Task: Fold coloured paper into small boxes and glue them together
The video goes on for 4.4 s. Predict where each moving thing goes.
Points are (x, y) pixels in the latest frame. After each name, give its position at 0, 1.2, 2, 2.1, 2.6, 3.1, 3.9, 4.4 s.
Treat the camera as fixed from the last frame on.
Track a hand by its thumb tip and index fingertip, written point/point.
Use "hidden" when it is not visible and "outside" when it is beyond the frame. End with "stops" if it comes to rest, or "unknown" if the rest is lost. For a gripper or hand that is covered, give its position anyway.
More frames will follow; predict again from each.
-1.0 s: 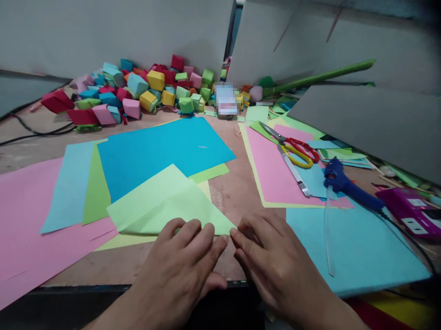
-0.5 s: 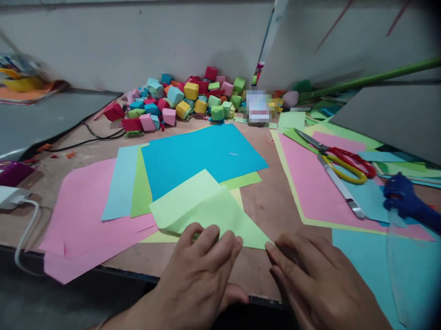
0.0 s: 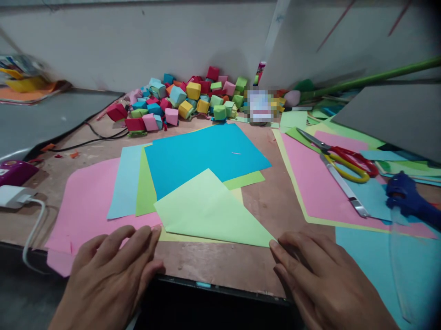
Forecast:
light green paper sheet: (209, 213) (232, 227) (239, 253) (239, 251) (238, 253) (238, 260) (225, 228) (223, 225)
left hand: (157, 260)/(159, 230) (199, 244)/(208, 235) (180, 267)/(194, 255) (178, 265)/(192, 253) (180, 267)/(190, 258) (177, 268)/(190, 258) (187, 255)/(178, 264) (196, 269)/(210, 256)
right hand: (285, 264)/(270, 252) outside/(351, 242) (268, 248)/(255, 248) (271, 245)/(258, 247) (269, 241)/(255, 243) (269, 247)/(255, 249) (257, 240)/(269, 256) (228, 271)/(216, 255)

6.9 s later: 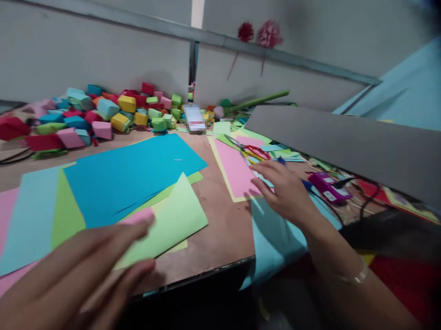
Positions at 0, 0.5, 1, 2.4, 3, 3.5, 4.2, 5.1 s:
light green paper sheet: (174, 220) (178, 216) (188, 236) (184, 205) (193, 202) (194, 203) (193, 199) (189, 208)
silver craft knife: (256, 174) (253, 172) (232, 212) (215, 224) (222, 218) (214, 228) (186, 247) (242, 182)
right hand: (254, 181)/(249, 171) (263, 178)/(256, 174) (242, 211)/(234, 215) (227, 225)/(216, 224) (237, 221)/(221, 219) (222, 232)/(209, 228) (190, 254)/(180, 250) (230, 202)/(219, 189)

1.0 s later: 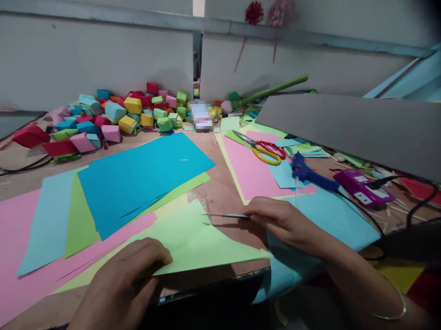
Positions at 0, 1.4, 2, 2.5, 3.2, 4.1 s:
light green paper sheet: (193, 241) (188, 207) (199, 204) (199, 205) (199, 201) (194, 211)
silver craft knife: (240, 216) (222, 229) (229, 223) (220, 234) (189, 255) (251, 183)
left hand: (157, 269)/(166, 269) (190, 248)/(207, 228) (205, 235)/(219, 218) (205, 234)/(218, 219) (201, 225)/(213, 210) (186, 230)/(183, 201)
right hand: (251, 216)/(242, 220) (234, 231)/(222, 229) (246, 226)/(228, 224) (229, 239)/(215, 234) (193, 263)/(184, 257) (237, 206)/(225, 191)

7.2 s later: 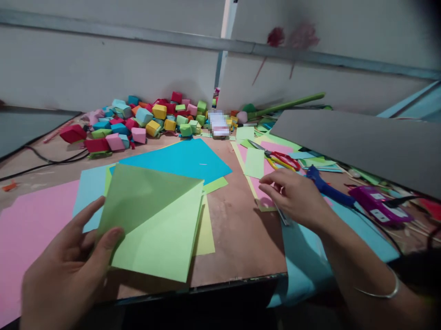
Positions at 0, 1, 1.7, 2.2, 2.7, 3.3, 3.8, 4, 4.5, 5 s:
light green paper sheet: hidden hidden (170, 202) (168, 206) (168, 206) (180, 206) (184, 206) (183, 207) (195, 206) (195, 208)
silver craft knife: (279, 209) (224, 234) (219, 217) (220, 222) (223, 224) (230, 227) (236, 225) (232, 228) (234, 225) (229, 233)
right hand: (262, 186)/(262, 190) (243, 236)/(233, 238) (232, 215)/(222, 217) (238, 220)/(226, 222) (239, 224)/(226, 226) (246, 231)/(231, 230) (250, 229)/(238, 228) (247, 232)/(231, 229) (247, 227)/(231, 224) (241, 239)/(225, 237)

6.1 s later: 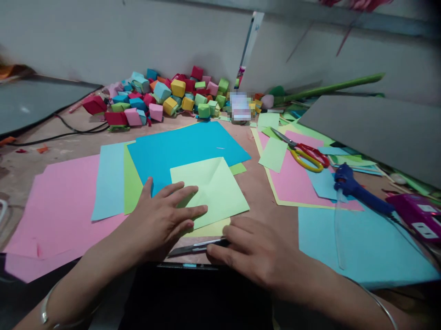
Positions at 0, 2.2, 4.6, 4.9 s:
light green paper sheet: (208, 192) (297, 152) (295, 157) (295, 157)
silver craft knife: (201, 247) (297, 191) stops
left hand: (189, 219)/(207, 213) (163, 204)/(158, 189) (149, 227)/(154, 192) (180, 236)/(182, 193)
right hand: (224, 253)/(217, 248) (329, 154)/(341, 155) unknown

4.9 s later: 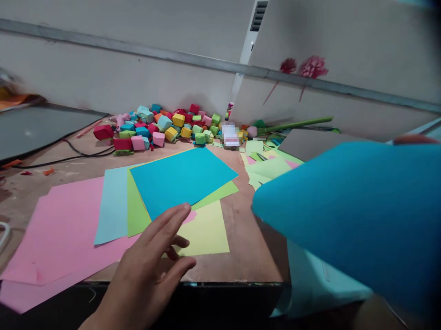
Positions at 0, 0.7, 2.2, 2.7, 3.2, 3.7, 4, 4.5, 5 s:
bright blue paper sheet: hidden (272, 230) (224, 230) (224, 230) (226, 231) (225, 232) (230, 232) (221, 230) (222, 229)
left hand: (186, 250)/(190, 209) (206, 245)/(217, 212) (188, 236)/(190, 227) (188, 228)/(188, 228) (187, 229)/(188, 228) (186, 233)/(194, 225) (184, 249)/(212, 227) (239, 248)/(254, 233) (235, 250)/(252, 233)

